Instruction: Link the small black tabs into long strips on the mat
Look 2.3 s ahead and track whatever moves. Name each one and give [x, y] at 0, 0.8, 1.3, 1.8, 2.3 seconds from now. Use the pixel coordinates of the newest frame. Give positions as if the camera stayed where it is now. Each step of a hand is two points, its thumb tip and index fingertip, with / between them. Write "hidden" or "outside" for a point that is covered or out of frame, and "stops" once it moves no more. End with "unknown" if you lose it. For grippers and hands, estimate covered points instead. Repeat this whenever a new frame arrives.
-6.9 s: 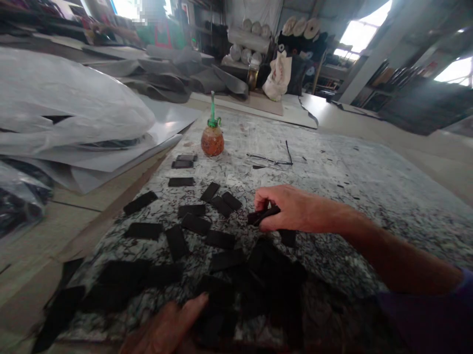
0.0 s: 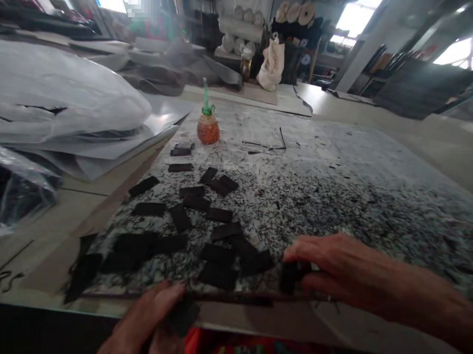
pile of black tabs: [231, 256] [228, 255] [225, 256] [224, 260] [224, 262]
right hand: [309, 273]/[295, 272] [236, 264]/[230, 219] [225, 281]/[223, 237] [219, 293]/[221, 245] [224, 283]/[224, 255]

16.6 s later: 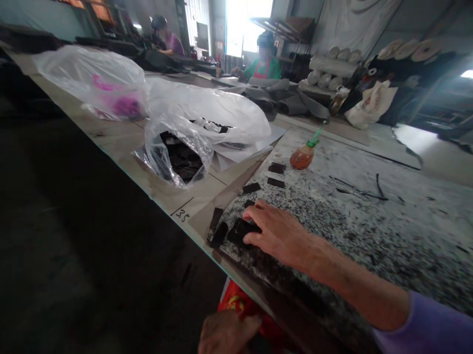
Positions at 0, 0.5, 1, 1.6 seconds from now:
small stack of black tabs: [251, 290] [215, 286] [232, 288] [188, 271]
small black tab: [265, 235] [260, 233] [260, 226] [245, 226]
left hand: [256, 345]/[265, 326] [213, 290]/[216, 273] [228, 286]/[232, 286] [190, 273]/[191, 272]
right hand: [248, 237]/[245, 222] [248, 249]/[251, 247] [257, 233]/[260, 233] [245, 229]/[250, 225]

